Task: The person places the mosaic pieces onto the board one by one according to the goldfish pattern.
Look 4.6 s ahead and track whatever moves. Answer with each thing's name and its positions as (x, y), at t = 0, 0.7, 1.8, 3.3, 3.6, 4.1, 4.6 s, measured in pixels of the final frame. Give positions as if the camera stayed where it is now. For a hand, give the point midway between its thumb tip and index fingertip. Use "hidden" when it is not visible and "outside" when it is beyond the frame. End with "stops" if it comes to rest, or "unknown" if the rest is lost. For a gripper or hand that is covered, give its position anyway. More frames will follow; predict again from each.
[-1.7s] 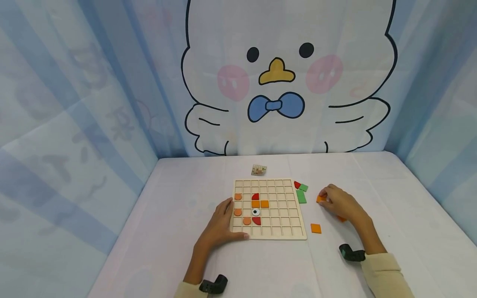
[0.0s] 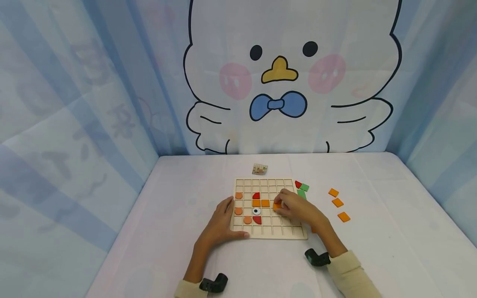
orange square tile: (277, 207) (266, 210) stops
right hand: (276, 207) (265, 211) (265, 211) (300, 203) (315, 198) (332, 194) (333, 195)

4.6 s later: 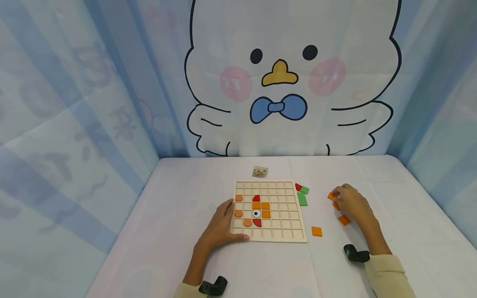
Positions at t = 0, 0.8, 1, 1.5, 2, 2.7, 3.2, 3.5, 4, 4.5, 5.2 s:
orange square tile: (332, 196) (331, 197) (331, 196) (328, 196) (313, 200) (293, 210) (277, 217) (271, 222) (267, 221) stops
right hand: (333, 198) (330, 199) (329, 198) (326, 197) (312, 201) (292, 212) (276, 219) (270, 222) stops

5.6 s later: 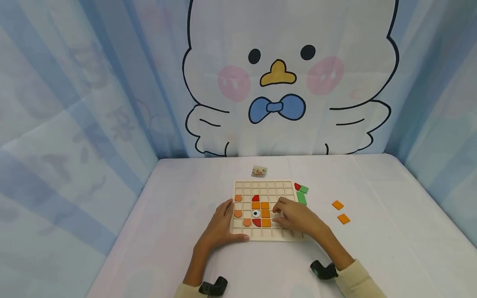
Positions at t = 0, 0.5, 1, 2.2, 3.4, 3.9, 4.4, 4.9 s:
orange square tile: (338, 205) (338, 205) (338, 205) (337, 205) (318, 202) (294, 200) (279, 203) (274, 205)
right hand: (274, 217) (289, 211) (304, 209) (337, 207) (317, 203) (293, 202) (279, 205) (274, 205)

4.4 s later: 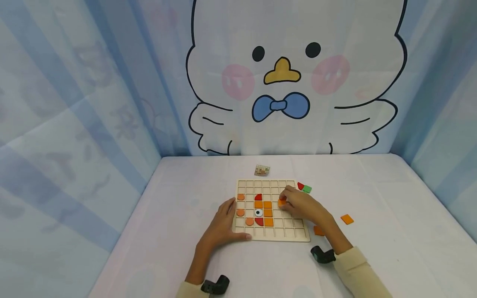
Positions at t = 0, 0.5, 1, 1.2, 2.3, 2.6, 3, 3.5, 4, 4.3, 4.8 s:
orange square tile: (318, 231) (318, 231) (318, 231) (318, 231) (318, 231) (318, 231) (318, 231) (319, 229) (318, 227) (316, 224) (303, 217)
right hand: (281, 204) (277, 205) (276, 205) (276, 206) (290, 205) (300, 211) (311, 222) (316, 229) (315, 227) (314, 225) (301, 219)

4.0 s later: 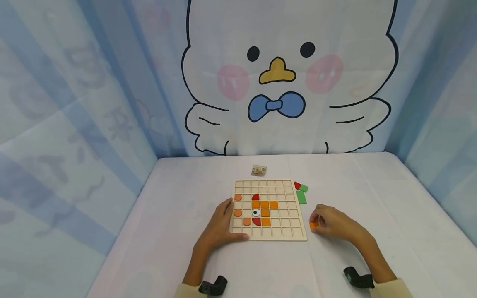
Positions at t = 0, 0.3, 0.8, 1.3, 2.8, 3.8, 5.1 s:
orange square tile: (314, 225) (312, 222) (299, 216) (284, 214) (275, 211) stops
right hand: (311, 225) (310, 224) (297, 218) (281, 215) (273, 213) (278, 211) (339, 215)

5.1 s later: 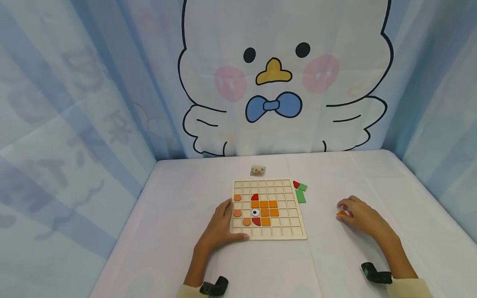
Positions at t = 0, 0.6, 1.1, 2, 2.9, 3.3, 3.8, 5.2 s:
orange square tile: (341, 214) (345, 212) (338, 211) (306, 209) (277, 220) stops
right hand: (337, 213) (343, 214) (337, 213) (306, 210) (276, 220) (274, 221) (274, 221) (297, 203)

